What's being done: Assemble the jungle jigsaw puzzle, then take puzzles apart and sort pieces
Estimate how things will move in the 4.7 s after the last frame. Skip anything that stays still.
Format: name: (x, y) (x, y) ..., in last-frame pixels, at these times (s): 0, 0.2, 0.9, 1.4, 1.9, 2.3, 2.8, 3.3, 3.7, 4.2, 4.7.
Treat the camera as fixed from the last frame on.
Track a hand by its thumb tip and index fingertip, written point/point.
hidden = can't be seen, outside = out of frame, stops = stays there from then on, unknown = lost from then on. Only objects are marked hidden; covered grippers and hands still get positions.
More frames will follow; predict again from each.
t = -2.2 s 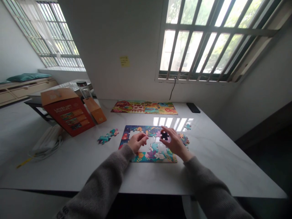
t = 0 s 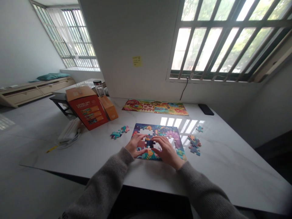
navy and orange puzzle piece: (150, 143) (150, 140) (151, 133) stops
left hand: (147, 149)/(147, 136) (146, 144)/(148, 134) (147, 135)/(148, 129) (148, 135)/(148, 128) (147, 133)/(148, 129) (147, 134)/(149, 129) (147, 134)/(150, 131) stops
right hand: (153, 148)/(151, 141) (154, 146)/(152, 139) (160, 139)/(156, 138) (157, 136)/(152, 134) (157, 136)/(152, 134) (156, 136)/(152, 134) (153, 140)/(151, 137) (151, 140)/(148, 139) (151, 141)/(148, 142) (152, 142)/(147, 143) (151, 141)/(148, 140)

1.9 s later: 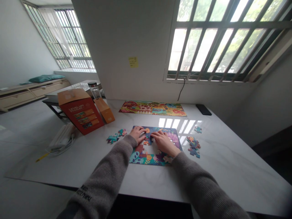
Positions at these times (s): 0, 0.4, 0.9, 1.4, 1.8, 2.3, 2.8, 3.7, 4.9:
right hand: (155, 139)/(150, 137) (154, 139)/(150, 137) (152, 143)/(149, 140) (149, 144)/(146, 142) (149, 144)/(146, 145) (150, 146)/(145, 147) (149, 144)/(146, 143) (152, 143)/(151, 140) (157, 143)/(153, 138)

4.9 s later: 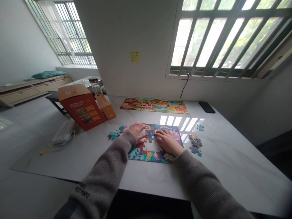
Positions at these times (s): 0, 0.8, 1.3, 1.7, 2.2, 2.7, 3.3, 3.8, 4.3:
pink and teal puzzle piece: (123, 129) (123, 126) (141, 135) (148, 137) (171, 139) (171, 141) (169, 138) (165, 140) (161, 138)
left hand: (146, 134)/(147, 127) (124, 126)/(124, 125) (145, 132)/(144, 130) (148, 132)/(147, 132) (146, 134)/(148, 135) (148, 136)/(149, 136) (167, 136)/(161, 137) (165, 136)/(160, 137) (163, 132)/(160, 135)
right hand: (158, 140)/(154, 135) (158, 140)/(154, 136) (156, 137)/(153, 130) (153, 142)/(151, 134) (173, 142)/(172, 135) (172, 143)/(171, 137) (171, 142)/(168, 132) (172, 142)/(169, 138) (168, 147)/(163, 146)

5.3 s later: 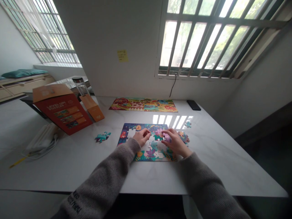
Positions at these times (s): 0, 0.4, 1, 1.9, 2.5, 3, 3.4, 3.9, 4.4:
left hand: (152, 135)/(150, 135) (151, 140)/(153, 139) (156, 148)/(160, 141) (157, 144)/(160, 139) (160, 142)/(160, 140) (160, 141)/(162, 139) (159, 141)/(162, 137) (159, 142)/(162, 135) (160, 142)/(162, 138)
right hand: (162, 140)/(161, 133) (164, 142)/(163, 136) (164, 141)/(161, 139) (164, 142)/(162, 140) (163, 142)/(162, 139) (164, 140)/(162, 139) (165, 139)/(163, 139) stops

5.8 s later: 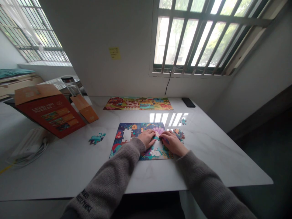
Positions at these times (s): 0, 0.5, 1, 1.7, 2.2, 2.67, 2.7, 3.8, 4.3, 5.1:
teal green puzzle piece: (94, 140) (94, 140) (97, 138) (105, 139) (146, 137) (149, 135) (149, 135) (146, 138) (148, 134) (149, 137)
left hand: (156, 140)/(158, 136) (144, 136)/(146, 131) (100, 138)/(104, 133) (106, 141)/(108, 135) (144, 142)/(149, 134) (145, 137)/(145, 132) (144, 137)/(145, 132) (145, 133)/(143, 133) (141, 131)/(142, 131) (147, 139)/(146, 133)
right hand: (164, 138)/(159, 138) (163, 139)/(159, 139) (162, 139)/(158, 138) (162, 138)/(158, 137) (149, 134)/(150, 130) (151, 135)/(151, 130) (151, 135)/(151, 130) (150, 136)/(151, 135) (153, 134)/(151, 131) (168, 131)/(164, 129)

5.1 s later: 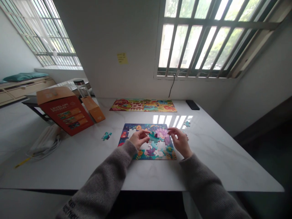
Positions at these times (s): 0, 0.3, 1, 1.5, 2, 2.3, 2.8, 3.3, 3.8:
teal green puzzle piece: (153, 137) (155, 141) (162, 142) (165, 147) (164, 147) (164, 148) (164, 148) (163, 147) (162, 146)
left hand: (151, 139)/(150, 134) (153, 143)/(152, 138) (153, 142)/(154, 138) (155, 150)/(158, 148) (157, 151)/(160, 149) (156, 152)/(160, 149) (155, 153)/(161, 151) (156, 153)/(160, 150) (138, 140)/(141, 137)
right hand: (171, 132)/(168, 130) (169, 135)/(165, 133) (164, 148)/(161, 141) (164, 150)/(161, 147) stops

